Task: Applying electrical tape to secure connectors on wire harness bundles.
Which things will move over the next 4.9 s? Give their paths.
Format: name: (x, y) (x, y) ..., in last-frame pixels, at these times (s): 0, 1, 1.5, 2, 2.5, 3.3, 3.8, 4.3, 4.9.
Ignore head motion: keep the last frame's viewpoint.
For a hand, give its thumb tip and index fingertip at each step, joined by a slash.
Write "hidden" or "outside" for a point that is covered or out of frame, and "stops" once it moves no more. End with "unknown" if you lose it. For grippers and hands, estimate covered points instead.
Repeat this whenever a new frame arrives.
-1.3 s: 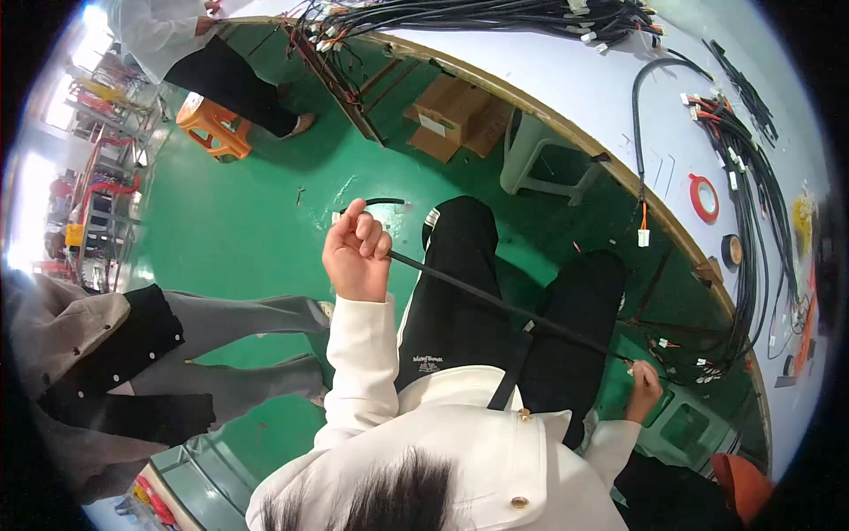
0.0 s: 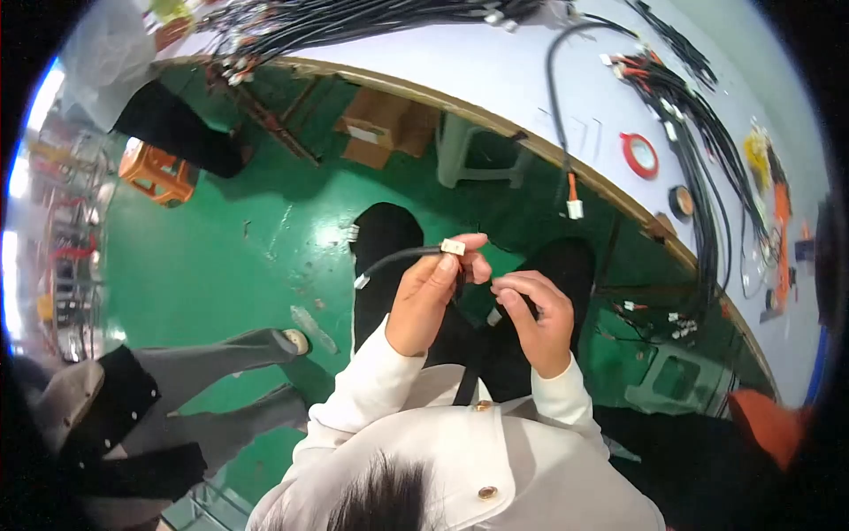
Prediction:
black wire harness with white connectors: (431, 251) (521, 310) (525, 320) (518, 327) (528, 322) (533, 320) (512, 307) (510, 306) (516, 315)
black electrical tape roll: (682, 202) (682, 202) (682, 202) (682, 202) (682, 202) (682, 202) (682, 202) (679, 199) (582, 312)
left hand: (450, 257)/(481, 245) (519, 330)/(522, 331) (522, 329)/(521, 335) (507, 323)/(515, 331) (519, 331)/(525, 322) (526, 327)/(534, 326) (509, 318)/(515, 325) (505, 312)/(512, 320) (510, 322)/(517, 329)
right hand: (504, 294)/(501, 282) (537, 321)/(533, 325) (541, 317)/(534, 322) (545, 312)/(543, 322) (551, 316)/(543, 314) (550, 314)/(541, 320) (571, 295)/(573, 281) (671, 202)/(690, 181) (591, 319)/(577, 286)

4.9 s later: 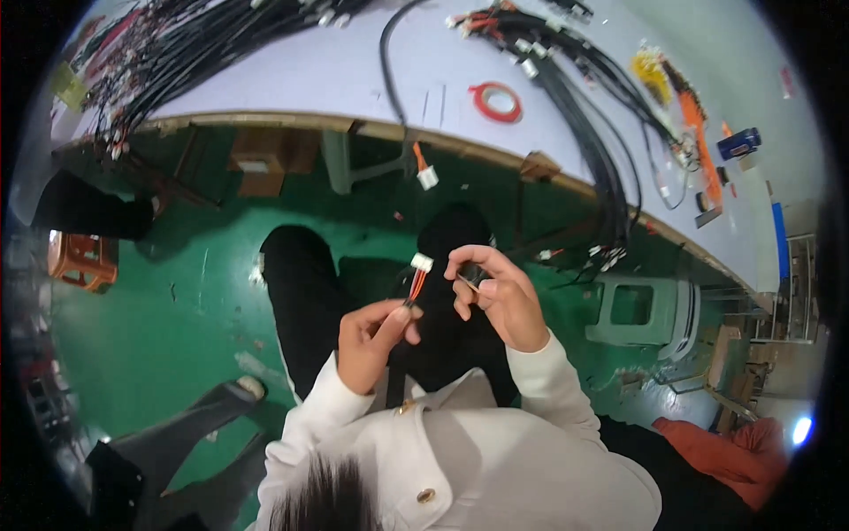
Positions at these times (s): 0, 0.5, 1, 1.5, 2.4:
black wire harness with white connectors: (410, 301) (430, 328) (430, 332) (418, 323) (414, 331)
black electrical tape roll: (472, 279) (442, 336) (444, 334) (436, 334) (417, 321)
left hand: (404, 310)/(417, 315) (422, 336)/(434, 339) (422, 337)/(430, 353) (417, 334)/(418, 334) (406, 338)/(409, 350)
right hand: (483, 284)/(460, 254) (436, 317)/(420, 319) (445, 343)/(419, 312) (444, 354)/(421, 324) (429, 344)/(409, 293)

